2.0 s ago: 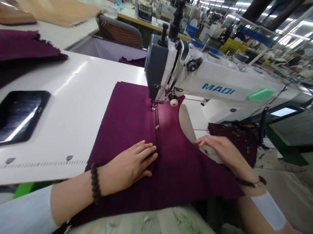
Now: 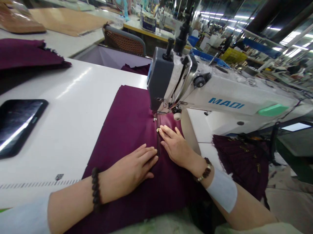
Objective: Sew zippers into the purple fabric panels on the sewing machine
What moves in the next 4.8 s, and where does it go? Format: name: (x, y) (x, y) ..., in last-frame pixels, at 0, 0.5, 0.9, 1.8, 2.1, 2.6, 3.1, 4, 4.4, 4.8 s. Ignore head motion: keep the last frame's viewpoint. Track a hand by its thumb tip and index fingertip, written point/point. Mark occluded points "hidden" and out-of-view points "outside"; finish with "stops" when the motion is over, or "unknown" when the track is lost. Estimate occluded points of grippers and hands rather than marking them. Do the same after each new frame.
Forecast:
purple fabric panel with zipper and beige lining: (149, 151) (146, 136) (148, 127) (148, 126) (148, 125) (148, 126) (148, 126) (148, 124) (147, 113) (145, 111)
left hand: (155, 173)/(159, 159) (153, 154)/(158, 144) (153, 144)/(157, 135) (152, 144)/(155, 134) (152, 143)/(155, 135) (153, 143)/(157, 135) (156, 145)/(158, 135) (154, 144)/(158, 133) (154, 134)/(158, 126) (155, 131)/(158, 123)
right hand: (163, 141)/(157, 130) (162, 128)/(157, 119) (161, 121)/(158, 121) (156, 129)/(158, 119) (157, 128)/(157, 119) (159, 127)/(157, 118) (158, 126)/(157, 118) (159, 123)/(155, 121) (160, 118)/(157, 121) (161, 118)/(158, 120)

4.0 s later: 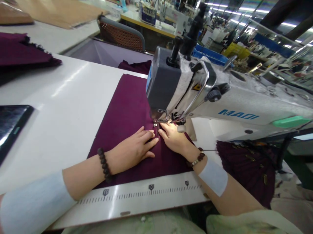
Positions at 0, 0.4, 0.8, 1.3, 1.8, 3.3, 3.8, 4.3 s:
purple fabric panel with zipper and beige lining: (148, 131) (146, 118) (145, 115) (145, 116) (147, 118) (181, 131) (183, 135) (191, 131)
left hand: (154, 154)/(159, 141) (155, 143)/(158, 133) (155, 139)/(159, 130) (155, 140)/(159, 131) (150, 136)/(156, 131) (154, 133)/(154, 136) (148, 137)/(156, 134) (149, 123)/(154, 125)
right hand: (159, 129)/(156, 126) (161, 124)/(157, 126) (161, 123)/(158, 124) (161, 123)/(159, 126) (162, 126)/(162, 126) unknown

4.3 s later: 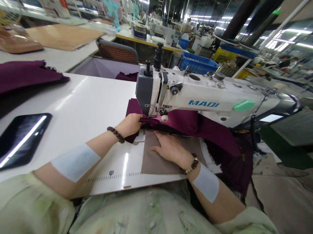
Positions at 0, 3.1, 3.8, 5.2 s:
purple fabric panel with zipper and beige lining: (177, 124) (169, 133) (167, 129) (168, 130)
right hand: (152, 148)/(153, 132) (155, 133)/(153, 127) (159, 133)/(153, 127) (153, 133)/(153, 123)

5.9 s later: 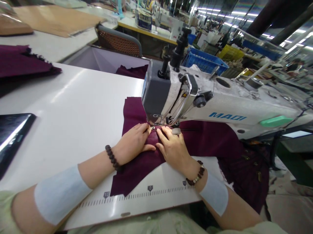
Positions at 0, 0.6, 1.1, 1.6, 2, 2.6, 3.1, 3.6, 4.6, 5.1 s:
purple fabric panel with zipper and beige lining: (174, 140) (174, 138) (173, 139) (174, 138) (174, 140) (164, 167) (164, 167) (163, 168) (166, 183) (183, 220)
left hand: (155, 149)/(151, 133) (155, 148)/(151, 132) (156, 148)/(152, 132) (156, 146)/(153, 128) (150, 140)/(151, 128) (152, 153)/(155, 139) (152, 152)/(155, 140) (152, 151)/(155, 140) outside/(146, 214) outside
right hand: (157, 143)/(157, 130) (157, 144)/(156, 130) (158, 142)/(156, 129) (156, 140)/(156, 128) (169, 141)/(168, 131) (162, 152)/(156, 139) (160, 153)/(155, 139) (160, 152)/(155, 139) (164, 156)/(157, 161) unknown

